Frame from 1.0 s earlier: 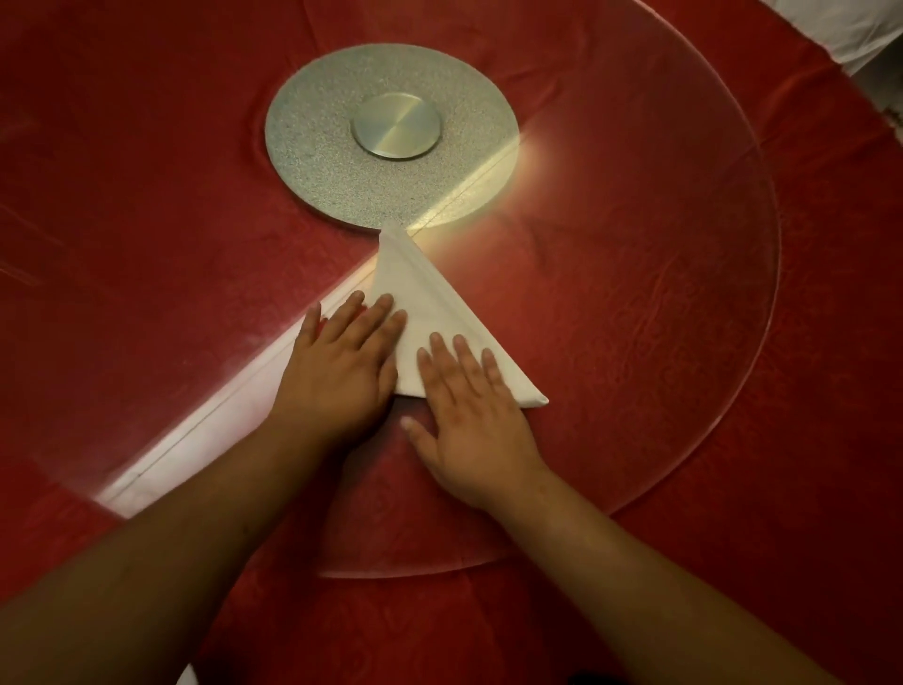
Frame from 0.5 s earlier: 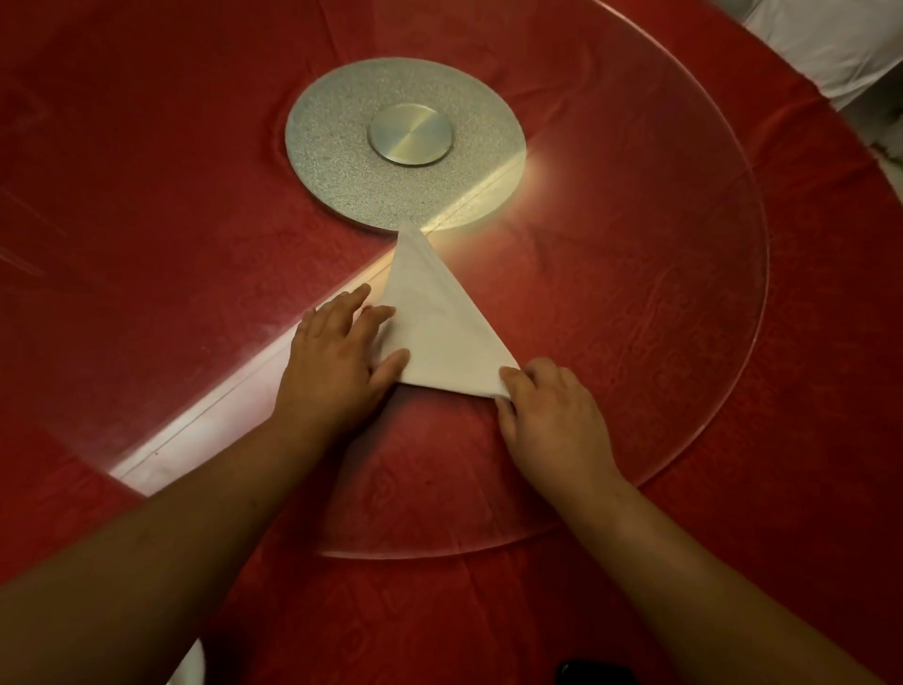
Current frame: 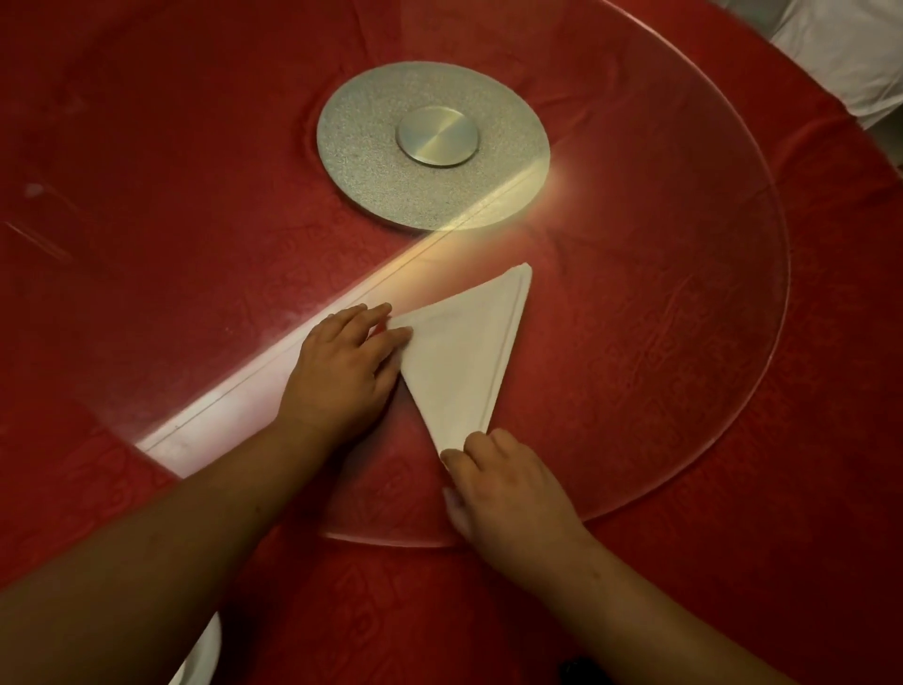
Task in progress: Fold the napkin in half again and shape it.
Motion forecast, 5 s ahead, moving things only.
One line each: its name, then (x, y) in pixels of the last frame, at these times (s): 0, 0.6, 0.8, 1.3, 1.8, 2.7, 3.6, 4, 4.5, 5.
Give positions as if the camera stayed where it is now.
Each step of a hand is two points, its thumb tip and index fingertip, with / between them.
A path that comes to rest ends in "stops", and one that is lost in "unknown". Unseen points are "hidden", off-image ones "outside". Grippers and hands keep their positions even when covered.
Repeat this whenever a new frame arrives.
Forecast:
white cloth napkin: (463, 350) (447, 353) (445, 343) (464, 319) (472, 311) (488, 307) (496, 308) (491, 307) (477, 307) (479, 306)
left hand: (393, 353)/(400, 330) (380, 348)/(387, 323) (379, 349)/(384, 322) (385, 351)/(380, 319) (396, 359)/(388, 316) (418, 370)/(411, 314) (436, 370)/(426, 317) (427, 370)/(419, 318) (411, 367)/(405, 315) (403, 370)/(398, 321)
right hand: (453, 489)/(454, 469) (448, 458)/(440, 441) (443, 428)/(443, 413) (507, 285)/(490, 290) (516, 267)/(516, 278) (544, 256)/(541, 260) (514, 260)/(534, 235) (519, 252)/(527, 256) (510, 246)/(525, 257) (401, 329)/(408, 284)

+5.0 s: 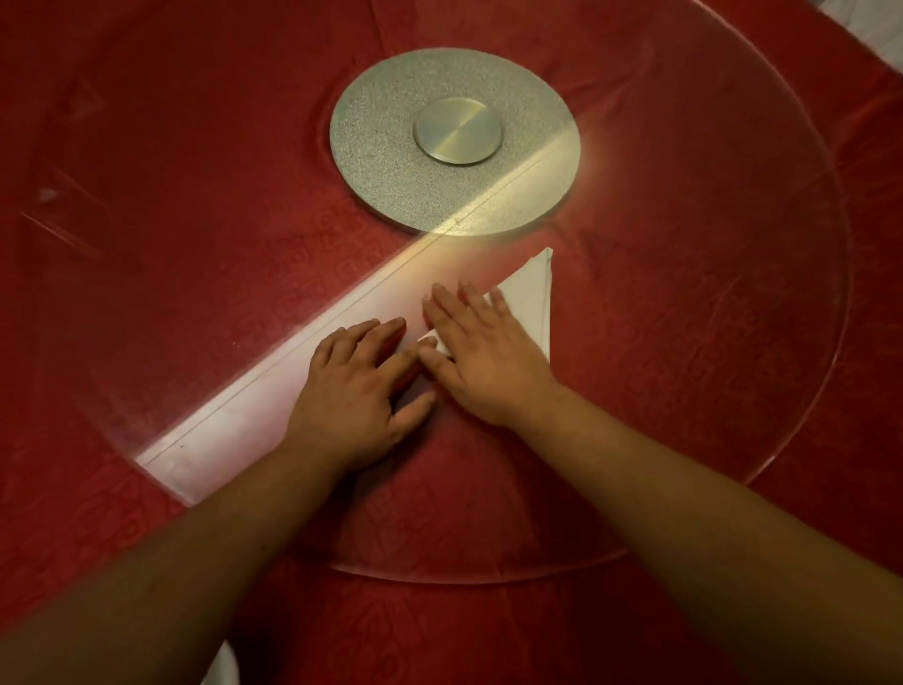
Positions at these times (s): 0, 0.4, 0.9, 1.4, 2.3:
white cloth napkin: (508, 319) (508, 319) (495, 320) (436, 454) outside
left hand: (428, 392)/(422, 339) (432, 392)/(428, 337) (439, 381)/(434, 363) (405, 546)/(390, 553) outside
right hand: (425, 350)/(431, 298) (527, 301)/(536, 251) (511, 280)/(540, 274) (439, 397)/(467, 387) (296, 620)/(351, 655)

